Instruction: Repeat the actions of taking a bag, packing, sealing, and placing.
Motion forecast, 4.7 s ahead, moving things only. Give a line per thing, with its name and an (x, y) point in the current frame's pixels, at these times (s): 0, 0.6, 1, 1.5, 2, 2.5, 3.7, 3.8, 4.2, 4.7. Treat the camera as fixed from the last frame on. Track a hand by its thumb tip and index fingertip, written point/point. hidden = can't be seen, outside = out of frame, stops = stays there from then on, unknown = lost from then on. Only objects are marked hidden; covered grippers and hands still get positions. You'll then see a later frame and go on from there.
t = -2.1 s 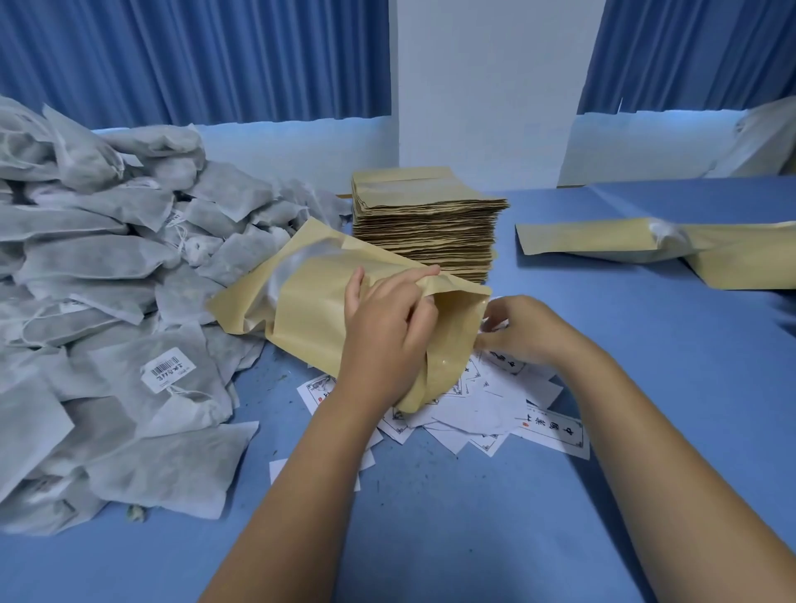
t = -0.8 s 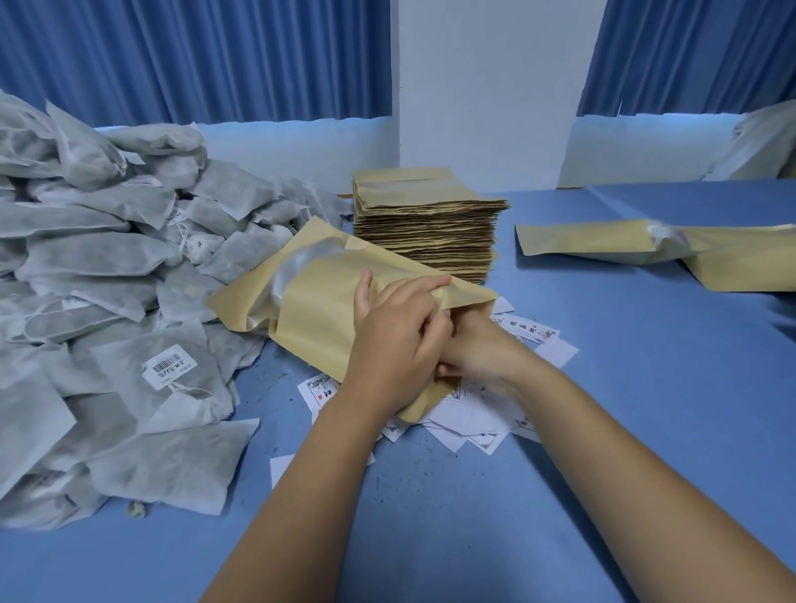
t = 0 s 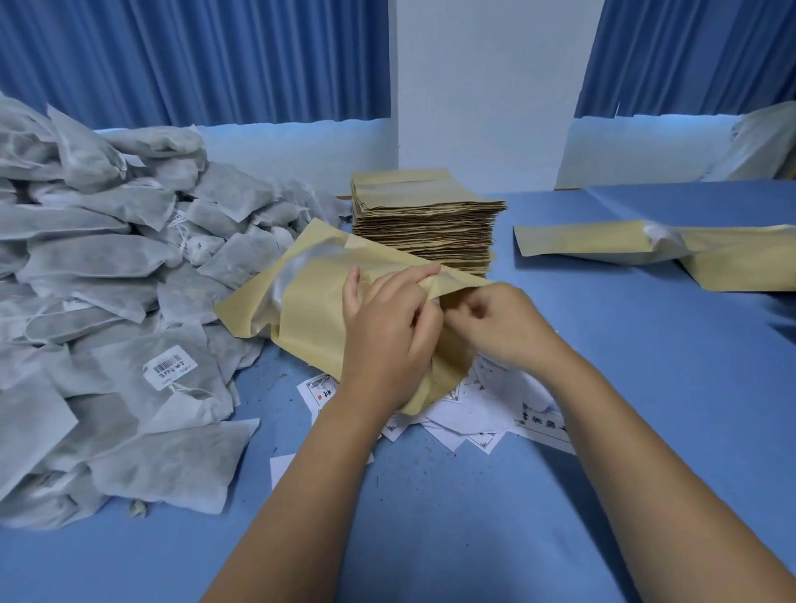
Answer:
kraft paper pouch with window: (351, 313) (355, 305) (376, 253) (449, 236) (412, 228) (399, 230) (389, 234) (392, 234) (404, 240) (440, 245)
left hand: (428, 297)/(421, 328) (416, 287)/(410, 318) (464, 315)/(446, 341) (439, 325)/(466, 278) (384, 318)/(414, 279) (368, 290)/(291, 282) (388, 287)/(392, 310) (395, 287)/(399, 317) (387, 291)/(381, 317) (399, 286)/(401, 312)
right hand: (441, 311)/(468, 332) (430, 342)/(425, 355) (438, 314)/(423, 297) (461, 274)/(445, 256) (431, 301)/(421, 299) (448, 292)/(466, 306) (429, 295)/(429, 318) (422, 300)/(428, 329) (438, 295)/(436, 318) (448, 297)/(447, 312)

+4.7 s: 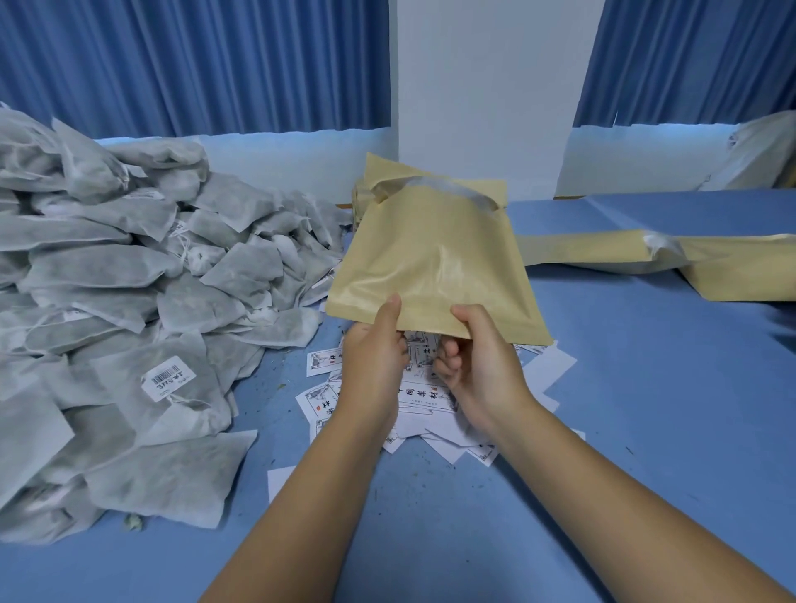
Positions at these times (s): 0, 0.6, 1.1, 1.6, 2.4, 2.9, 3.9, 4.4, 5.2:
kraft paper pouch with window: (438, 257) (470, 254) (465, 253) (460, 232) (711, 257) stops
kraft paper pouch with window: hidden hidden hidden hidden (408, 193) (407, 198) (380, 264) (385, 283) (387, 271)
left hand: (397, 297)/(399, 323) (405, 296)/(407, 329) (401, 301)/(405, 316) (367, 298)/(400, 330) (371, 311)/(391, 319) (355, 304)/(370, 309) (344, 270)/(356, 298) (383, 309)/(378, 313) (477, 331)/(459, 289)
right hand: (446, 308)/(445, 323) (424, 310)/(444, 350) (440, 300)/(427, 344) (479, 288)/(482, 312) (405, 284)/(396, 258) (406, 250)/(408, 209) (426, 339)/(410, 328) (459, 314)/(457, 305) (464, 291)/(421, 292)

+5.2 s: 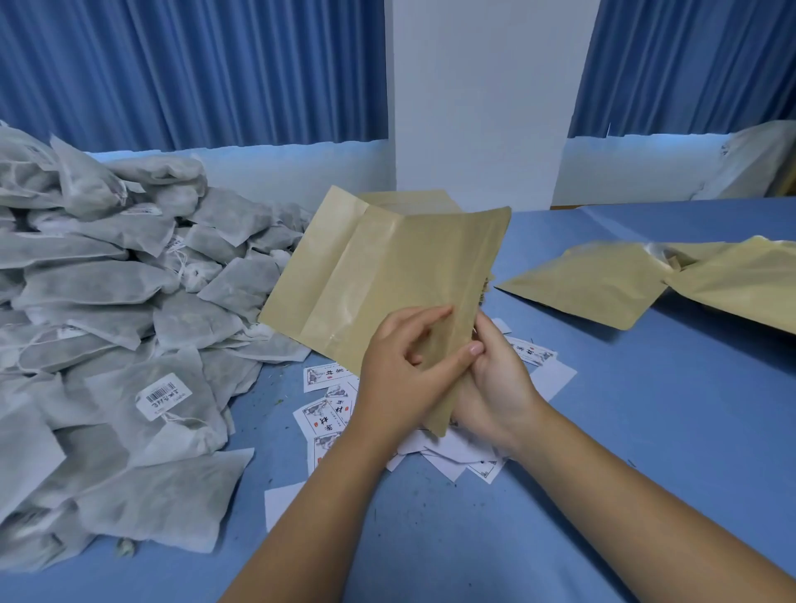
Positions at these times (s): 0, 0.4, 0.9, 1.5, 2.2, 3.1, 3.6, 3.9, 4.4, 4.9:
kraft paper pouch with window: (386, 286) (375, 286) (374, 284) (370, 282) (326, 285) (270, 401) (264, 398) (261, 396) (256, 393) (249, 399)
white fabric sachet: (239, 286) (239, 286) (239, 286) (239, 286) (239, 286) (239, 286) (239, 286) (246, 290) (386, 271) (427, 329)
left hand: (476, 345)/(458, 303) (444, 332)/(456, 318) (441, 335)/(441, 353) (394, 315)/(395, 347) (486, 361)/(473, 363) (414, 350)/(405, 383) unknown
right hand: (462, 304)/(420, 306) (461, 300)/(402, 309) (439, 314)/(405, 321) (465, 306)/(434, 313) (449, 320)/(427, 308) (394, 293)/(372, 290) (244, 303)/(247, 263) (247, 311)/(257, 277) (393, 264)/(387, 270) (437, 320)/(413, 315)

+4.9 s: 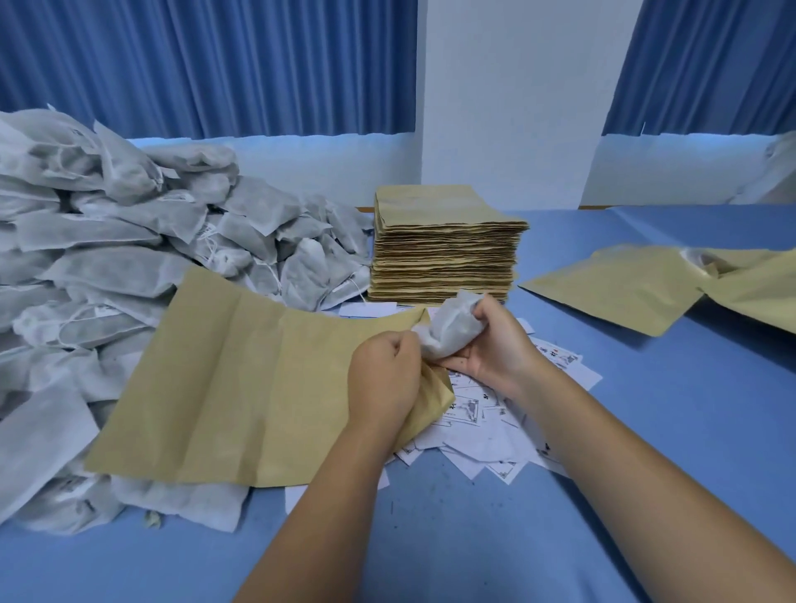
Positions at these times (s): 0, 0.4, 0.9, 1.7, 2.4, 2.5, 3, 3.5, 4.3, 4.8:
kraft paper pouch with window: (274, 385) (292, 377) (293, 386) (270, 384) (258, 385) (257, 384) (262, 382) (262, 385) (248, 389) (253, 389)
white fabric sachet: hidden hidden hidden hidden hidden hidden (307, 269) (344, 236) (419, 304) (428, 321)
white fabric sachet with barcode: hidden hidden hidden hidden hidden hidden hidden (312, 184) (461, 279) (468, 288)
left hand: (402, 340)/(398, 366) (432, 336)/(451, 352) (437, 338)/(453, 354) (372, 308)/(367, 339) (339, 302)/(334, 326) (336, 305)/(332, 328) (354, 304)/(341, 327) (374, 307)/(361, 337) (377, 317)/(370, 345) (394, 328)/(385, 354)
right hand: (460, 317)/(436, 310) (432, 339)/(428, 343) (413, 356)/(400, 365) (300, 275)/(313, 240) (287, 288)/(282, 222) (290, 290)/(283, 224) (313, 261)/(300, 240) (341, 225)/(339, 214) (484, 315)/(479, 306) (454, 344)/(447, 284)

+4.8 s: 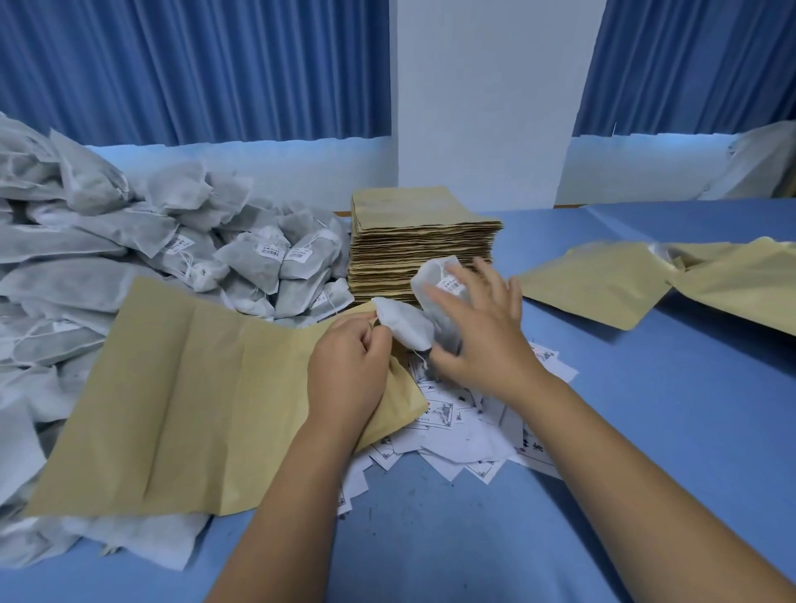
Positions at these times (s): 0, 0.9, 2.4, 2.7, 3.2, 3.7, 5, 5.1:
kraft paper pouch with window: (224, 400) (267, 396) (259, 393) (277, 396) (268, 392) (264, 390) (277, 384) (277, 384)
white fabric sachet: (404, 323) (434, 329) hidden hidden hidden hidden hidden hidden
white fabric sachet with barcode: (442, 288) (454, 291) (454, 291) (454, 291) (453, 336) (437, 339) hidden hidden
white fabric sachet: hidden hidden (568, 376) (568, 376) (568, 376) (568, 376) (515, 302) (503, 302)
left hand: (370, 331)/(360, 358) (413, 331)/(414, 357) (394, 324)/(396, 356) (430, 335)/(434, 358) (415, 340)/(417, 368) (403, 335)/(409, 356) (418, 343)/(418, 372) (415, 338)/(416, 369)
right hand: (431, 345)/(422, 285) (412, 338)/(414, 338) (427, 340)/(428, 311) (420, 349)/(413, 363) (443, 347)/(461, 332) (442, 316)/(447, 329) (493, 331)/(496, 318) (499, 293)/(494, 283)

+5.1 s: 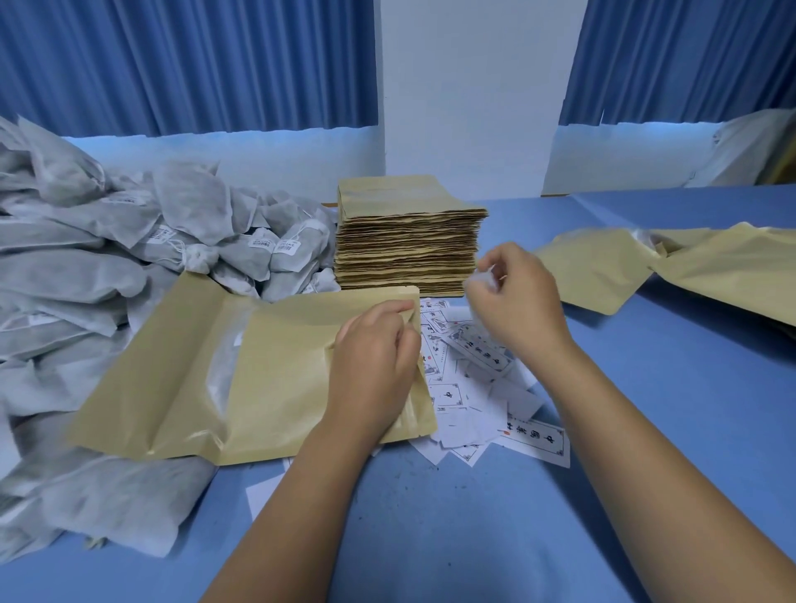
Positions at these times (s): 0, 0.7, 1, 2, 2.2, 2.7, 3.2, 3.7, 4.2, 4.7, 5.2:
kraft paper pouch with window: (261, 373) (285, 376) (272, 377) (264, 376) (278, 379) (283, 380) (282, 378) (272, 376) (297, 350) (358, 218) (376, 255)
left hand: (400, 325)/(401, 356) (436, 326)/(441, 350) (418, 325)/(425, 343) (413, 322)/(412, 352) (427, 327)/(428, 352) (431, 328)/(432, 352) (421, 324)/(420, 351) (389, 298)/(393, 334) (431, 315)/(433, 340) (450, 322)/(447, 335) (392, 324)/(417, 265)
right hand: (483, 279)/(478, 270) (389, 308)/(408, 297) (423, 346)/(425, 364) (453, 318)/(463, 335) (415, 348)/(413, 350) (408, 342)/(404, 339) (406, 340)/(407, 341) (410, 351)/(433, 359) (409, 333)/(396, 329) (441, 288)/(418, 265) (406, 331)/(393, 311)

